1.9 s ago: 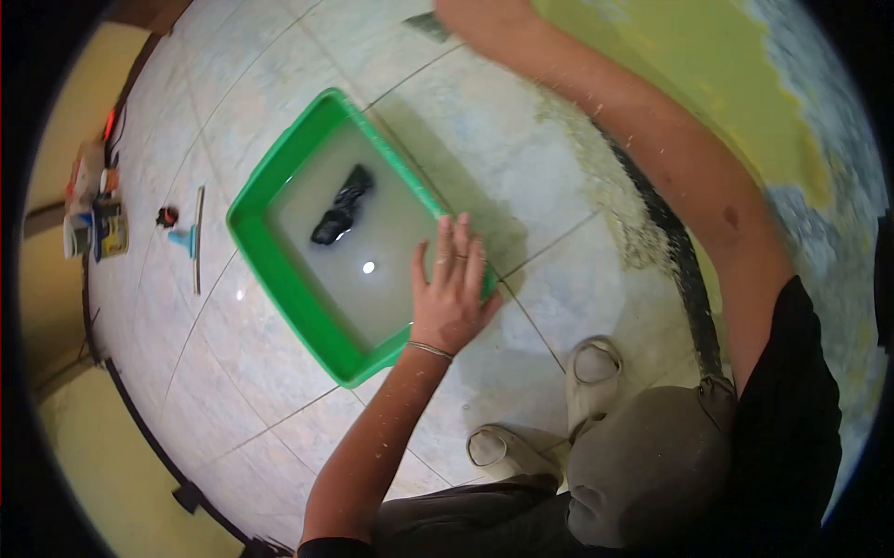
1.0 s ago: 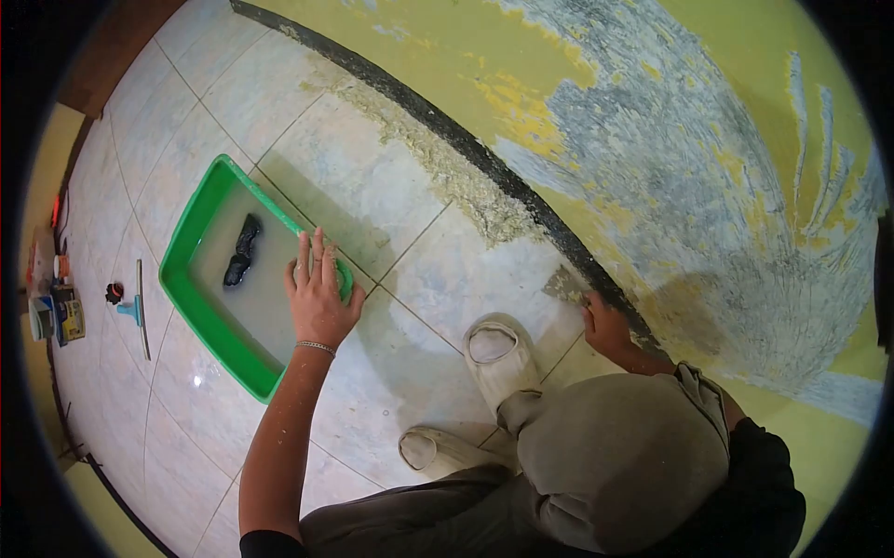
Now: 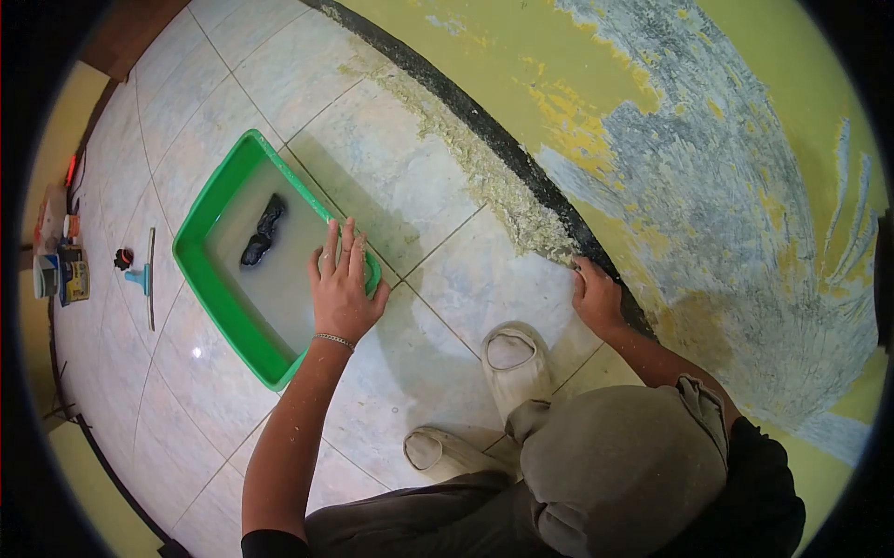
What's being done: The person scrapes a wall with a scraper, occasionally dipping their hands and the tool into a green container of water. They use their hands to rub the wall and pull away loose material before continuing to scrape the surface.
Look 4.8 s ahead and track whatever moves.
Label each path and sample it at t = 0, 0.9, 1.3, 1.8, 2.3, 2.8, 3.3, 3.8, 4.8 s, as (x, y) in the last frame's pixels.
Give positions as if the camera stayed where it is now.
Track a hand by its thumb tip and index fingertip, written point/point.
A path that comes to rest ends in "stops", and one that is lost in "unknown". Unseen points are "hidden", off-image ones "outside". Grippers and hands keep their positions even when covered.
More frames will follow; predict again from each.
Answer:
metal paint scraper: (567, 259) (562, 244) (528, 204) (442, 115) (416, 98) (508, 204) (441, 155) (514, 220) (553, 254)
right hand: (578, 273)/(579, 259) (571, 274)/(558, 247) (541, 228)/(527, 206) (453, 126)/(446, 121) (430, 72)/(430, 68) (539, 224)/(546, 220) (467, 171)/(468, 169) (536, 241)/(545, 238) (572, 271)/(578, 266)

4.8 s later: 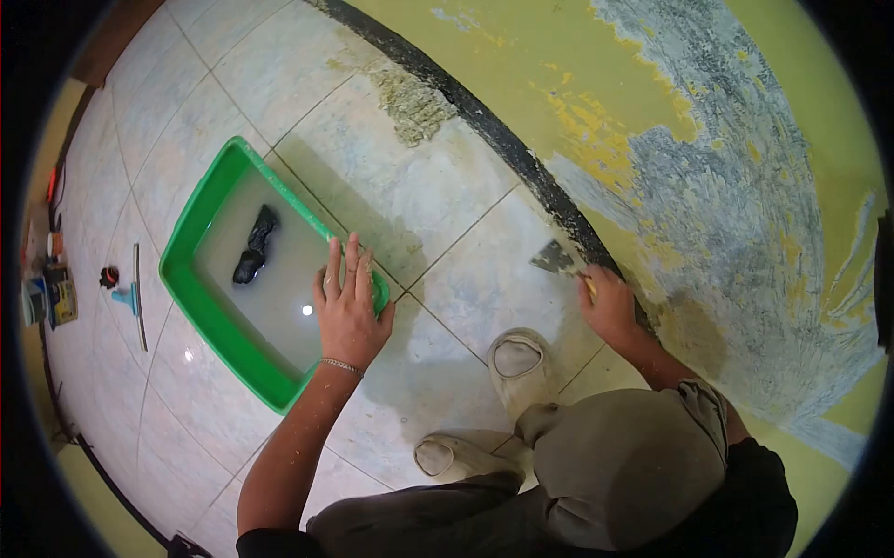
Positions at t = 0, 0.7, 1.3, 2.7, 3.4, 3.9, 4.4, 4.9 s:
metal paint scraper: (562, 262) (477, 102) (750, 418) hidden hidden outside hidden hidden
left hand: (380, 302)/(370, 252) (393, 302)/(367, 253) (401, 309)/(362, 258) unknown
right hand: (581, 280)/(587, 274) (492, 122)/(507, 123) (747, 440)/(744, 442) unknown

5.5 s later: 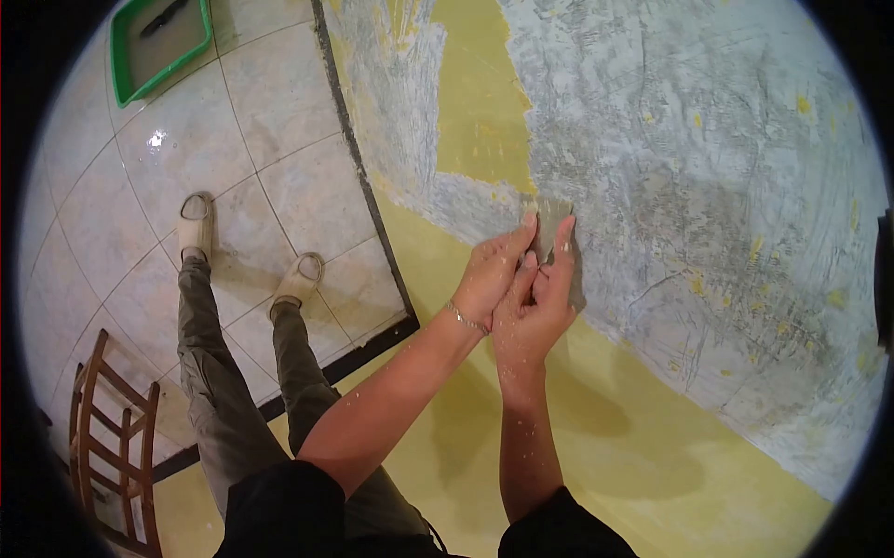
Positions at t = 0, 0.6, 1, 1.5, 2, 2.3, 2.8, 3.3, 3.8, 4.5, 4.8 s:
metal paint scraper: (549, 227) (554, 227) (554, 228) (553, 240) (556, 228) (552, 225) (554, 231) (550, 218) (547, 223) (542, 176) (536, 174)
left hand: (527, 217)/(539, 257) (533, 216)/(542, 255) (535, 212)/(545, 252) (536, 219)/(541, 261) (538, 212)/(551, 255) (533, 213)/(541, 254) (532, 217)/(540, 257) (531, 212)/(540, 248) (526, 206)/(530, 249) (525, 174)/(536, 218) (527, 166)/(539, 208)
right hand: (537, 261)/(576, 225) (534, 263)/(572, 227) (542, 258)/(584, 224) (543, 265)/(583, 232) (537, 260)/(577, 221) (535, 261)/(571, 222) (539, 262)/(580, 226) (532, 243)/(569, 207) (531, 245)/(564, 208) (532, 229)/(557, 188) (516, 215)/(549, 180)

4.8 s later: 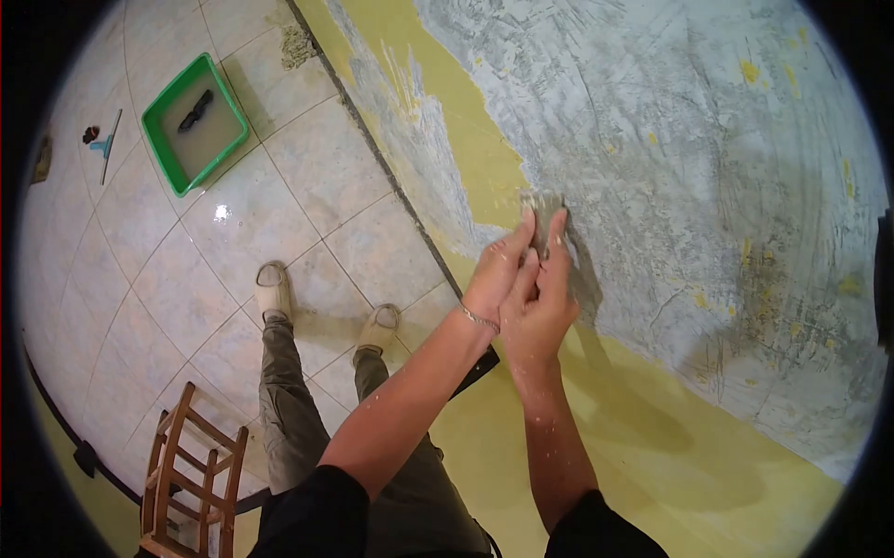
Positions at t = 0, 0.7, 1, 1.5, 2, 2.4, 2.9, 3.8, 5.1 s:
metal paint scraper: (542, 219) (538, 199) (533, 217) (546, 208) (542, 212) (530, 192) (537, 189) (527, 187) (529, 176)
left hand: (531, 215)/(549, 250) (524, 202)/(548, 231) (517, 211)/(529, 243) (518, 208)/(532, 235) (505, 210)/(520, 233) (505, 201)/(523, 219) (515, 195)/(535, 210) (511, 187)/(535, 197) (516, 169)/(543, 183)
right hand: (533, 260)/(555, 222) (535, 243)/(564, 205) (517, 252)/(546, 216) (521, 275)/(562, 217) (521, 268)/(559, 216) (503, 260)/(541, 199) (513, 251)/(561, 201) (522, 235)/(541, 192) (519, 217)/(543, 169)

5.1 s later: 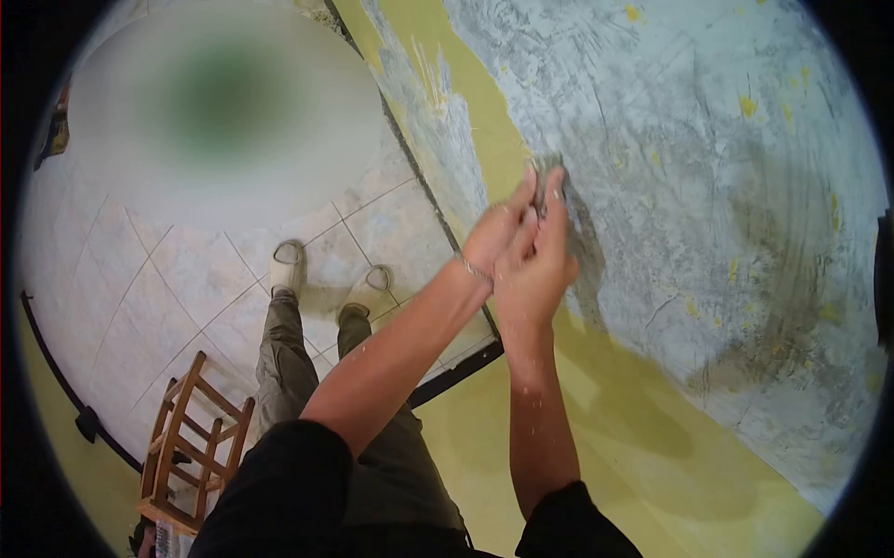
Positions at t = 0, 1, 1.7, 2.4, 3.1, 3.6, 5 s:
metal paint scraper: (545, 180) (530, 154) (518, 129) (514, 127) (500, 163) (571, 291) (552, 346)
left hand: (534, 172)/(558, 187) (518, 146)/(546, 165) (504, 120)/(527, 154) (504, 120)/(528, 148) (423, 120)/(417, 151) (317, 187)/(311, 191) (416, 69)/(398, 57)
right hand: (532, 217)/(557, 175) (513, 190)/(541, 150) (496, 173)/(528, 131) (496, 163)/(522, 126) (483, 198)/(519, 160) (540, 327)/(604, 276) (537, 390)/(563, 368)

